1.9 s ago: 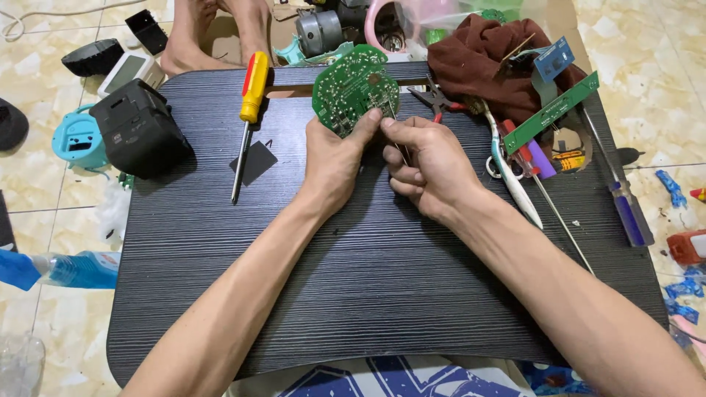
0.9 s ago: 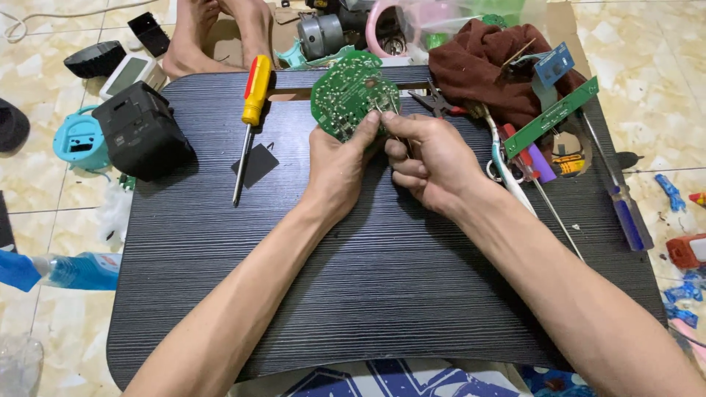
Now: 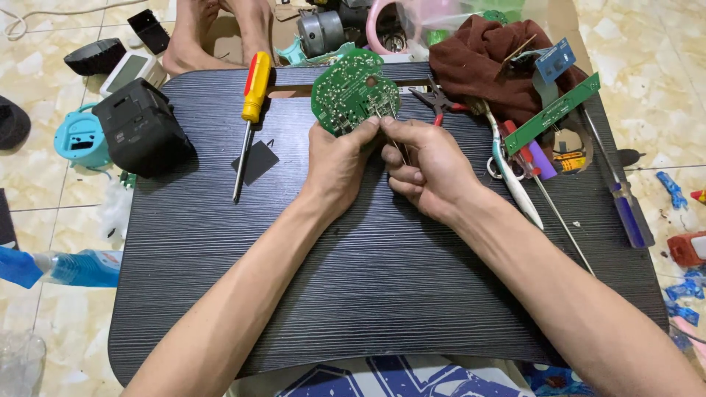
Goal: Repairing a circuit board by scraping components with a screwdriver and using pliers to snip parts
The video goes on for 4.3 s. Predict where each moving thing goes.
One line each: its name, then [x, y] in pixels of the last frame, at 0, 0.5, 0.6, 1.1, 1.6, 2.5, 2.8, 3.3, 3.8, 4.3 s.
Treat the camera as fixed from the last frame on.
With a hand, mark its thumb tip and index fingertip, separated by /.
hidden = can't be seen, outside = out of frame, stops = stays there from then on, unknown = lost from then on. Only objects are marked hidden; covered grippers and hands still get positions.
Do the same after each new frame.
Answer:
left hand: [379, 124]/[367, 106] [377, 125]/[372, 112] [376, 126]/[369, 113] [377, 122]/[370, 109] [375, 123]/[368, 112] [373, 109]/[361, 96] [375, 111]/[363, 96] [375, 112]/[365, 98] [376, 113]/[370, 98] [380, 109]/[371, 96]

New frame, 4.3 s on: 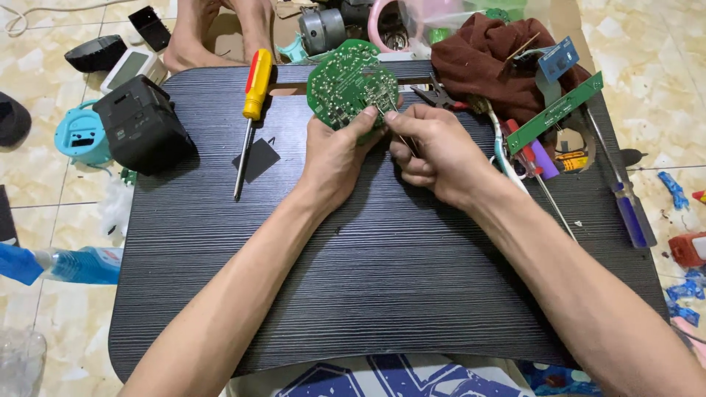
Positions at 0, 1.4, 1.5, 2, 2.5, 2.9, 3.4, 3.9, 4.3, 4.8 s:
metal tweezers: [402, 137] [398, 117] [397, 115] [399, 142] [393, 140] [394, 141] [399, 141] [397, 113] [405, 105] [401, 116]

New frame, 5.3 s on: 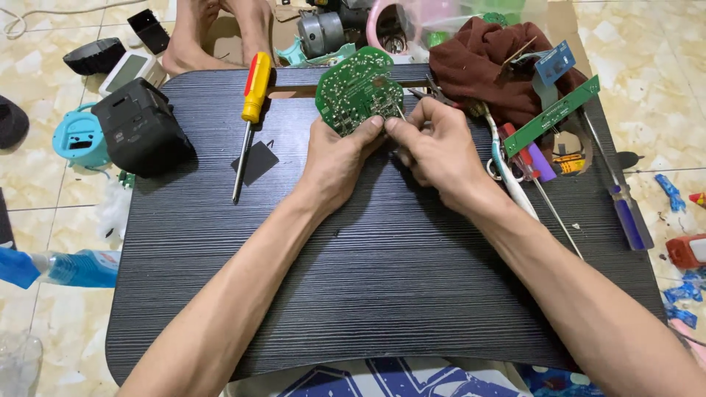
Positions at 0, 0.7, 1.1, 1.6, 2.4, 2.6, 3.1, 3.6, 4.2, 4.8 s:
metal tweezers: [402, 116] [400, 116] [391, 114] [398, 143] [401, 110] [401, 113] [399, 114] [400, 107] [388, 110] [384, 115]
left hand: [383, 120]/[377, 106] [377, 110]/[365, 98] [376, 104]/[365, 98] [375, 107]/[369, 98] [369, 103]/[364, 93] [372, 102]/[364, 92] [384, 113]/[374, 106] [375, 105]/[363, 94] [365, 99]/[366, 99] [362, 101]/[369, 102]
right hand: [391, 122]/[402, 134] [387, 124]/[397, 121] [391, 120]/[390, 125] [390, 113]/[393, 125] [388, 119]/[397, 118] [389, 119]/[399, 114] [397, 123]/[404, 122] [394, 119]/[398, 120] [387, 114]/[391, 116] [382, 118]/[388, 127]

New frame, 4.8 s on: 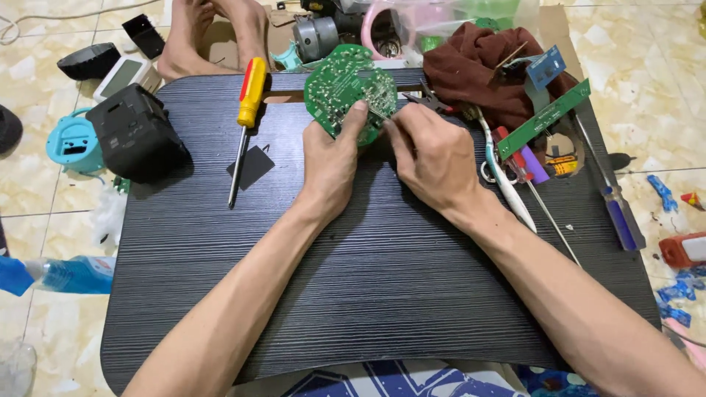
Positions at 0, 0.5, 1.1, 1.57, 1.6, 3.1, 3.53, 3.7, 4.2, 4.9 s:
round green circuit board: [350, 94] [351, 91] [351, 94] [348, 93] [347, 93] [338, 85] [339, 85] [342, 85] [345, 92] [347, 89]
metal tweezers: [383, 117] [388, 110] [389, 109] [391, 106] [391, 106] [395, 139] [393, 142] [393, 143] [397, 114] [397, 113]
left hand: [360, 102]/[367, 104] [372, 104]/[371, 104] [373, 105]/[374, 109] [371, 105]/[368, 107] [372, 103]/[368, 105] [369, 106]/[358, 99] [373, 110]/[365, 100] [373, 109]/[366, 99] [367, 118]/[364, 109] [380, 116]/[370, 104]
right hand: [381, 120]/[387, 129] [391, 114]/[398, 123] [390, 111]/[398, 125] [392, 111]/[400, 118] [391, 112]/[400, 117] [382, 115]/[389, 128] [377, 112]/[386, 126] [380, 112]/[387, 126] [384, 121]/[398, 126] [387, 125]/[400, 127]

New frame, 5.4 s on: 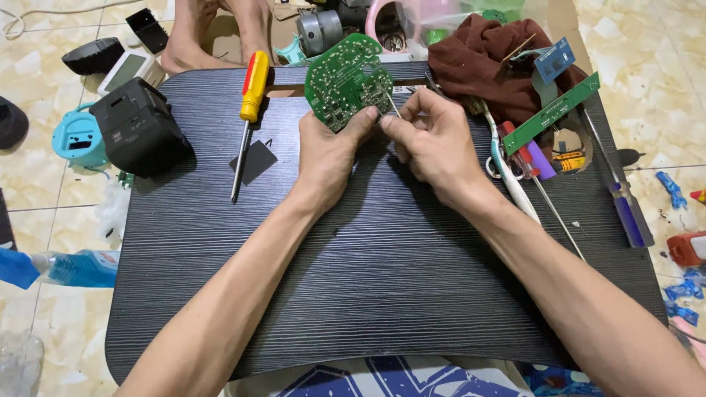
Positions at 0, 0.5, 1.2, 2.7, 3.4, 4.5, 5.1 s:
round green circuit board: [346, 83] [339, 86] [338, 84] [347, 96] [347, 97] [349, 100] [346, 96]
metal tweezers: [395, 108] [391, 106] [376, 167] stops
red-handled cutting pliers: [434, 92] [434, 92] [427, 99] [387, 121] [380, 123] stops
left hand: [374, 111]/[369, 103] [373, 103]/[356, 91] [341, 87]/[336, 73] [349, 89]/[331, 72] [343, 89]/[327, 74] [347, 94]/[329, 75] [346, 85]/[317, 64]
right hand: [386, 121]/[397, 126] [384, 114]/[390, 121] [416, 108]/[438, 87] [392, 128]/[377, 109] [390, 134]/[378, 116] [387, 137]/[378, 120] [387, 131]/[374, 117]

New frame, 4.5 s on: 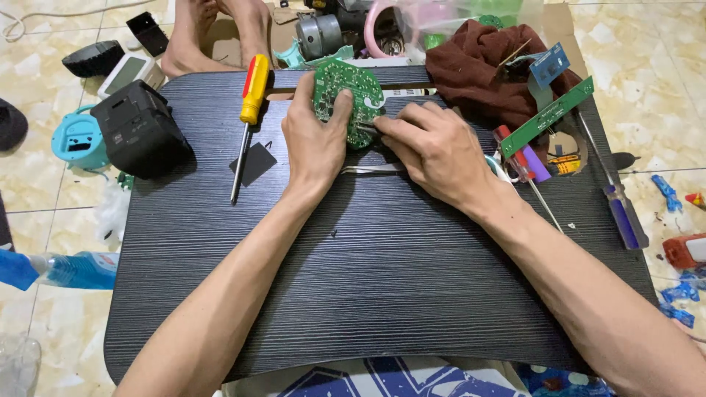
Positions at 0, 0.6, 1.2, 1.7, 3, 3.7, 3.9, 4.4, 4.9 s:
round green circuit board: [349, 101] [345, 97] [335, 77] [346, 89] [350, 85] [345, 89] [344, 86] [335, 78] [338, 79]
metal tweezers: [375, 170] [375, 170] [375, 170] [394, 109] [392, 114] [384, 116] [385, 113] [388, 140] [388, 140]
red-handled cutting pliers: [378, 129] [377, 127] [419, 115] [451, 111] stops
left hand: [346, 96]/[329, 77] [346, 87]/[317, 66] [334, 82]/[318, 67] [355, 104]/[338, 70] [378, 113]/[359, 93] [375, 113]/[369, 106] [371, 110]/[362, 101] [369, 102]/[355, 92] [366, 104]/[355, 95]
right hand: [386, 138]/[377, 121] [385, 132]/[373, 119] [385, 144]/[390, 132] [392, 123]/[397, 125] [388, 128]/[394, 131] [385, 127]/[391, 136] [385, 121]/[389, 132] [378, 110]/[382, 123] [377, 107]/[382, 120]

